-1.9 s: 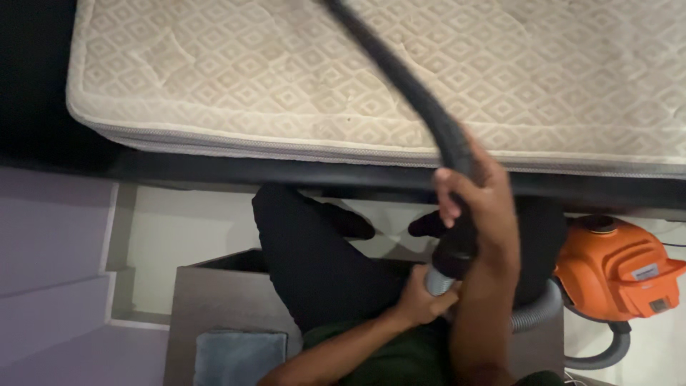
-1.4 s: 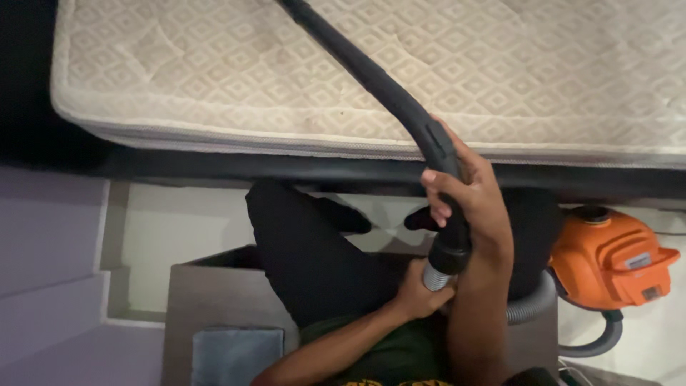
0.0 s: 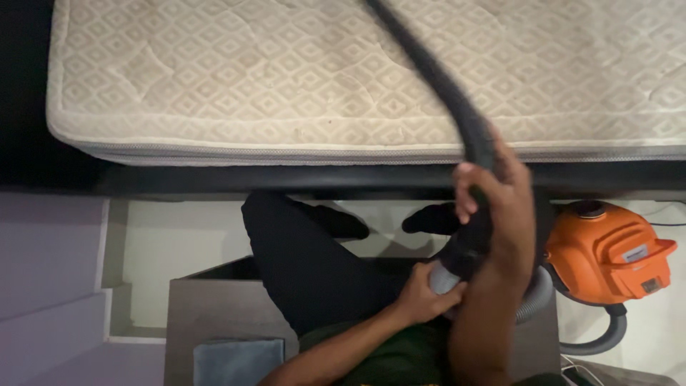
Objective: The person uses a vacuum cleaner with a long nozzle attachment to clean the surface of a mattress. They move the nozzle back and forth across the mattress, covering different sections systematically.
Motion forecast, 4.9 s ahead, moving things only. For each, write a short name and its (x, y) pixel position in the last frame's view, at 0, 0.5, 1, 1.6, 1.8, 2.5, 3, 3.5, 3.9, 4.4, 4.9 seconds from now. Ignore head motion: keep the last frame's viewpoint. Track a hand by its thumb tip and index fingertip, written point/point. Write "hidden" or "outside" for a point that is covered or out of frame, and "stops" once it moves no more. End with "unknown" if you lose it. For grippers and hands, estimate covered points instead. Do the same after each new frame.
black vacuum wand with grey hose: (472, 131) (456, 130) (465, 128) (524, 139) (517, 144) (573, 139) (529, 138) (518, 137) (531, 135) (524, 114) (513, 106)
left hand: (460, 288)/(456, 278) (461, 293)/(459, 282) (459, 292)/(458, 285) (467, 293)/(462, 281) (475, 302)/(472, 291) (480, 292)/(476, 286) (475, 302)/(469, 298) (468, 301)/(463, 301) (461, 294)/(456, 292) (455, 278)/(446, 272) (467, 266)/(459, 270)
right hand: (465, 171)/(478, 115) (457, 181)/(469, 121) (454, 180)/(482, 118) (501, 182)/(541, 131) (512, 183)/(537, 133) (544, 178)/(592, 136) (518, 186)/(556, 137) (502, 187)/(543, 136) (499, 183)/(547, 134) (495, 164)/(536, 116) (483, 153)/(532, 92)

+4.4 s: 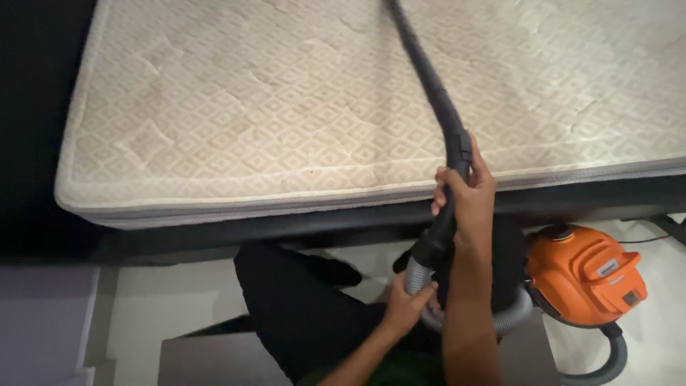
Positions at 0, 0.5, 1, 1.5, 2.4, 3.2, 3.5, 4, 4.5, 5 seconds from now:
black vacuum wand with grey hose: (453, 131) (441, 126) (434, 145) (358, 170) (327, 172) (264, 199) (270, 184) (245, 231) (238, 230) (255, 217)
left hand: (434, 286)/(426, 282) (441, 271)/(435, 277) (431, 291)/(427, 294) (415, 293)/(413, 304) (384, 293)/(384, 309) (379, 291)/(371, 285) (375, 293)/(370, 285) (376, 297)/(369, 290) (368, 291)/(364, 285) (387, 295)/(381, 286)
right hand: (437, 174)/(461, 131) (424, 166)/(452, 112) (422, 193)/(449, 139) (369, 224)/(373, 162) (324, 232)/(334, 167) (283, 253)/(263, 188) (286, 234)/(266, 178) (270, 274)/(231, 222) (265, 273)/(226, 217) (286, 267)/(251, 209)

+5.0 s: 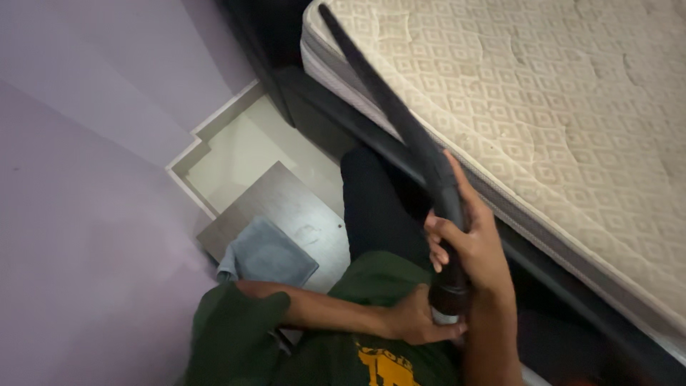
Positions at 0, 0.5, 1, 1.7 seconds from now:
black vacuum wand with grey hose: (432, 163) (413, 154) (417, 163) (433, 167)
left hand: (462, 331)/(461, 318) (457, 309)/(454, 295) (460, 316)/(459, 290) (455, 318)/(455, 304)
right hand: (432, 224)/(447, 153) (411, 208)/(427, 139) (415, 215)/(433, 149) (423, 220)/(446, 158)

